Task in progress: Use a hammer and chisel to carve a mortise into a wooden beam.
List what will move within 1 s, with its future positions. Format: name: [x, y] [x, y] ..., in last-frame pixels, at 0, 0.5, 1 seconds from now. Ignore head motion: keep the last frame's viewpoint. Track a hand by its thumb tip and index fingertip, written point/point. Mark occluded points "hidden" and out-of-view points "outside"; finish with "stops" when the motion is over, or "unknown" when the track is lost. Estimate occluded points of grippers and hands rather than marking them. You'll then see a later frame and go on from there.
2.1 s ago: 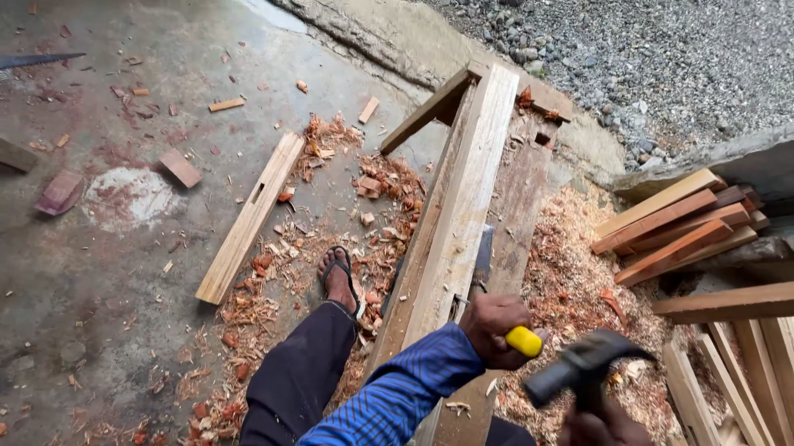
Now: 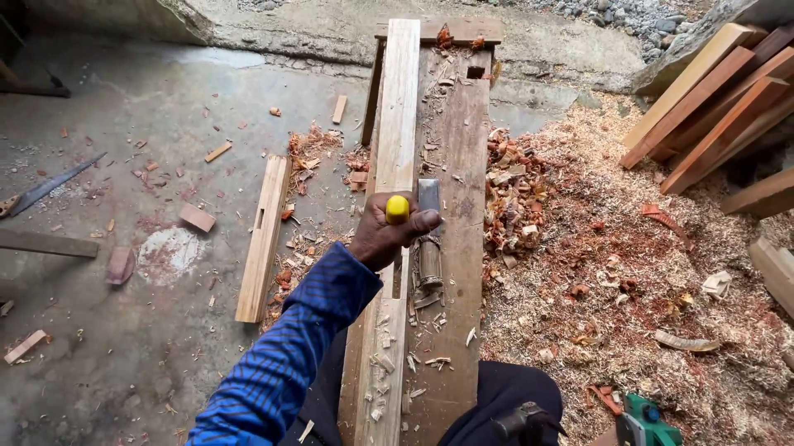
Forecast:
chisel with yellow handle: [397, 211] [399, 244] [382, 257]
left hand: [434, 218]/[413, 227] [433, 253]/[413, 255] [413, 268]/[398, 266]

